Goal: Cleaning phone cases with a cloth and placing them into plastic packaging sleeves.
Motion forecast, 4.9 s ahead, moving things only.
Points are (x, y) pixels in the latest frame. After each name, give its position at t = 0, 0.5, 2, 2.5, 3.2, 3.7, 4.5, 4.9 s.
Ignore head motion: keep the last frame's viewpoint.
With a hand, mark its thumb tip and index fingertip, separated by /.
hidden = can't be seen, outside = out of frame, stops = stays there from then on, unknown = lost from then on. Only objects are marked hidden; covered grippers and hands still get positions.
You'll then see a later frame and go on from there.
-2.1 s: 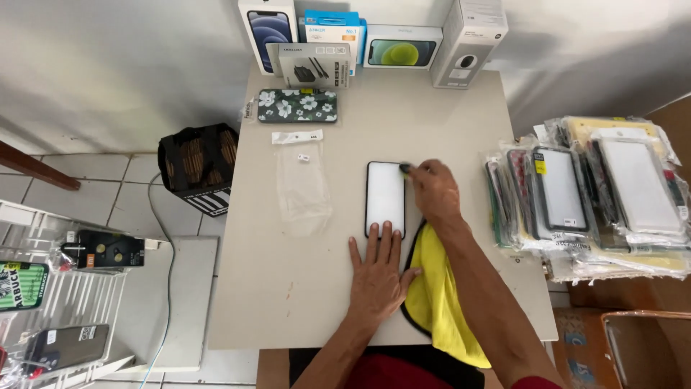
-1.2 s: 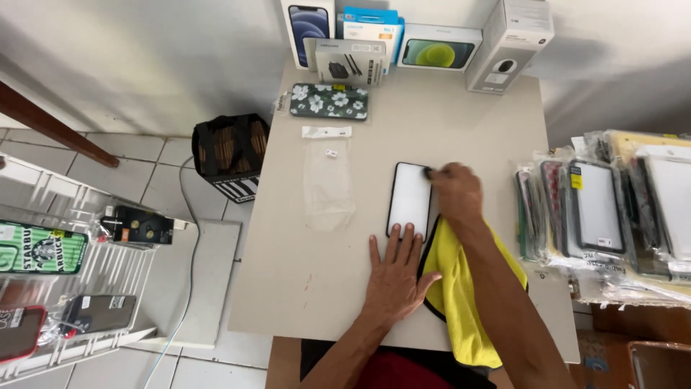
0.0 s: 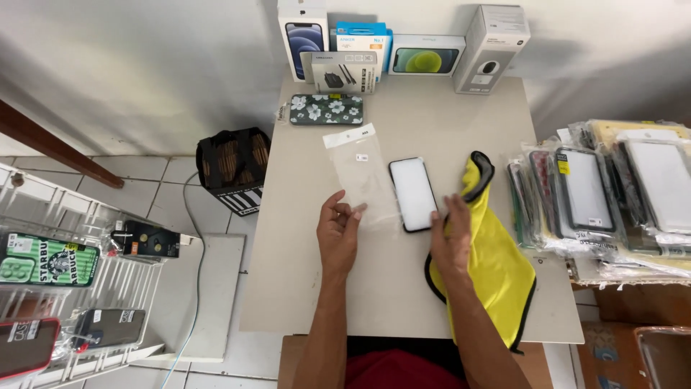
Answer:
clear plastic packaging sleeve: (362, 175) (436, 212) (393, 188) (388, 187) (378, 177) (380, 179) (351, 201) (357, 200)
left hand: (357, 213)/(344, 192) (402, 246)/(400, 220) (330, 177)/(362, 167) (376, 189)/(387, 171) (381, 188)/(397, 171) (381, 188)/(392, 176) (341, 189)/(359, 176) (352, 194)/(367, 179)
right hand: (435, 214)/(446, 197) (441, 197)/(438, 194) (440, 232)/(445, 232) (412, 256)/(428, 228) (424, 231)/(426, 227) (427, 224)/(415, 219) (433, 234)/(426, 226) (423, 208)/(432, 170)

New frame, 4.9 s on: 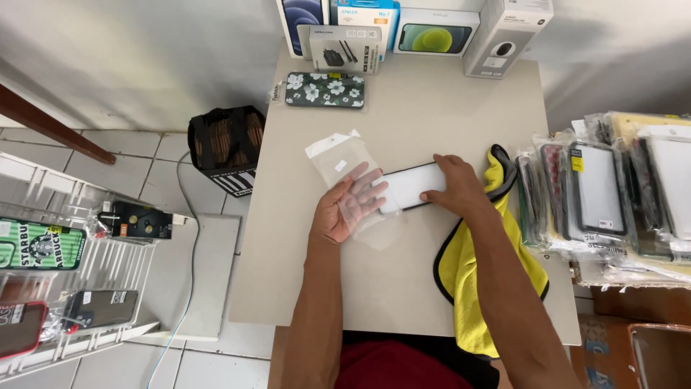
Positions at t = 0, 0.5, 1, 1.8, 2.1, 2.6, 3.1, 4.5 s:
blue Doraemon phone case with white inside: (412, 187) (464, 188) (412, 240) (375, 229) (372, 227) (386, 209) (391, 219) (407, 225)
clear plastic packaging sleeve: (353, 186) (347, 182) (337, 175) (345, 177) (347, 179) (386, 207) (389, 216) (393, 219)
left hand: (348, 180)/(364, 164) (343, 173)/(355, 159) (332, 170)/(343, 156) (334, 172)/(364, 164) (327, 168)/(367, 168) (382, 200)/(411, 205) (373, 204)/(408, 215) (404, 239)/(419, 229)
right hand: (422, 196)/(434, 156) (490, 212)/(499, 204) (436, 261)/(441, 254) (403, 247)/(403, 242) (397, 272)/(410, 233) (400, 251)/(432, 219) (415, 253)/(411, 243) (433, 253)/(432, 252)

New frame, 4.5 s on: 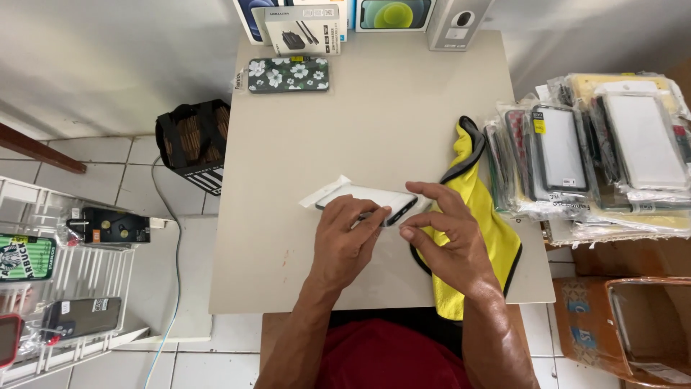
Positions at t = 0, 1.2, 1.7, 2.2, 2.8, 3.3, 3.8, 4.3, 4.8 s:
blue Doraemon phone case with white inside: (369, 202) (385, 243) (394, 194) (363, 201) (361, 199) (359, 195) stops
clear plastic packaging sleeve: (362, 200) (385, 235) (394, 195) (364, 196) (362, 193) (359, 189) (356, 187) stops
left hand: (376, 220)/(388, 207) (377, 206)/(379, 201) (378, 195)/(380, 192) (356, 243)/(359, 237) (350, 233)/(351, 230) (346, 222)/(344, 221) (345, 218)/(336, 225) (344, 222)/(337, 223) (373, 257)/(337, 220)
right hand: (402, 229)/(401, 229) (413, 197)/(404, 206) (410, 189)/(407, 183) (383, 238)/(380, 236) (388, 227)/(382, 230) (384, 218)/(383, 218) (387, 217)/(385, 216) (386, 215)/(381, 213) (374, 252)/(381, 214)

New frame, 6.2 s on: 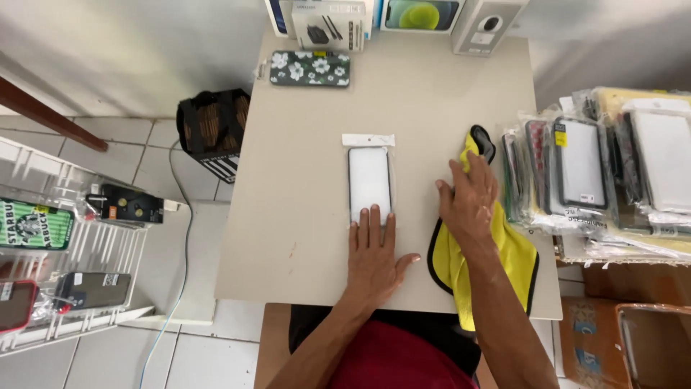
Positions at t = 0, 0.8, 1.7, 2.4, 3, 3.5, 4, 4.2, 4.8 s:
blue Doraemon phone case with white inside: (369, 186) (373, 201) (371, 205) (370, 205) (373, 203) (371, 202) (375, 186) (373, 191) (367, 197)
clear plastic packaging sleeve: (369, 180) (375, 195) (373, 199) (372, 198) (376, 196) (373, 197) (376, 181) (373, 185) (367, 191)
yellow cloth with dark trim: (491, 240) (465, 249) (426, 241) (436, 298) (430, 272) (442, 284) stops
left hand: (419, 256)/(391, 216) (401, 282)/(392, 238) (403, 286)/(385, 240) (398, 287)/(385, 237) (400, 284)/(387, 235) (384, 248)/(380, 230) (370, 232)/(384, 202) (348, 224)/(341, 189) (398, 266)/(375, 229)
right hand: (441, 183)/(453, 162) (451, 167)/(450, 160) (390, 154)/(378, 150) (410, 211)/(400, 202) (431, 174)/(423, 163) (469, 202)/(467, 192) (467, 198)/(467, 194) (468, 199)/(467, 193) (452, 201)/(453, 190)

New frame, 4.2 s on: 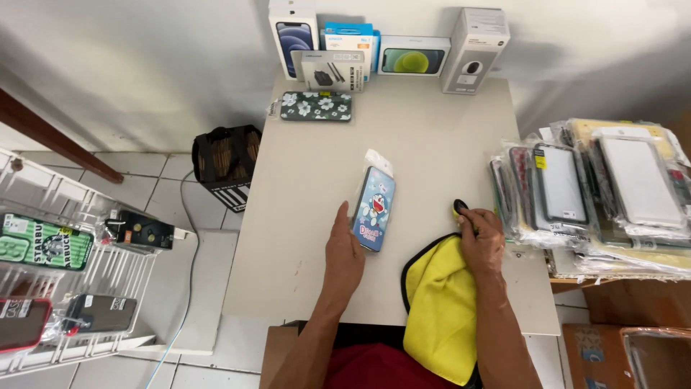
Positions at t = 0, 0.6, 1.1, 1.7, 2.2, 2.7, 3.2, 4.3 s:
clear plastic packaging sleeve: (374, 203) (367, 208) (360, 207) (367, 205) (371, 211) (371, 210) (365, 210) (373, 206)
yellow cloth with dark trim: (444, 300) (444, 300) (414, 248) (424, 258) (421, 283) (430, 321) (405, 268) (421, 302)
left hand: (351, 239)/(344, 206) (398, 278)/(375, 243) (395, 274)/(377, 248) (381, 267)/(375, 244) (362, 265)/(375, 251) (363, 254)/(366, 251) (354, 257)/(365, 251) (359, 249)/(333, 223)
right hand: (462, 216)/(461, 210) (448, 219)/(448, 209) (364, 178)/(355, 174) (396, 180)/(388, 174) (389, 205)/(382, 198) (390, 254)/(377, 247) (378, 182)/(371, 171) (357, 235)/(353, 229)

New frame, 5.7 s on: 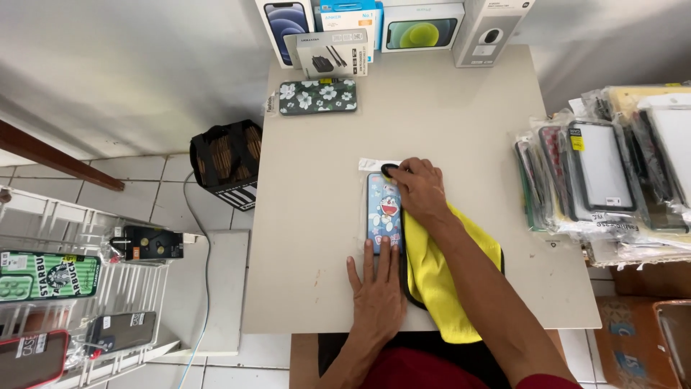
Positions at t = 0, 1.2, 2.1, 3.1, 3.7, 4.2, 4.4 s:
blue Doraemon phone case with white inside: (384, 213) (384, 216) (388, 214) (388, 217) (387, 216) (391, 206) (407, 203)
clear plastic packaging sleeve: (383, 207) (382, 210) (387, 208) (387, 211) (385, 210) (387, 199) (405, 196)
yellow cloth with dark trim: (443, 265) (432, 260) (453, 293) (464, 347) (509, 264) stops
left hand: (398, 283)/(396, 246) (386, 280)/(395, 262) (387, 259)/(382, 239) (390, 262)/(380, 243) (388, 257)/(378, 236) (393, 259)/(382, 232) (390, 250)/(358, 222)
right hand: (398, 178)/(389, 171) (391, 164)/(382, 157) (391, 221)/(377, 214) (425, 287)/(407, 274) (424, 218)/(427, 214) (406, 228)/(416, 210) (422, 230)/(432, 209)

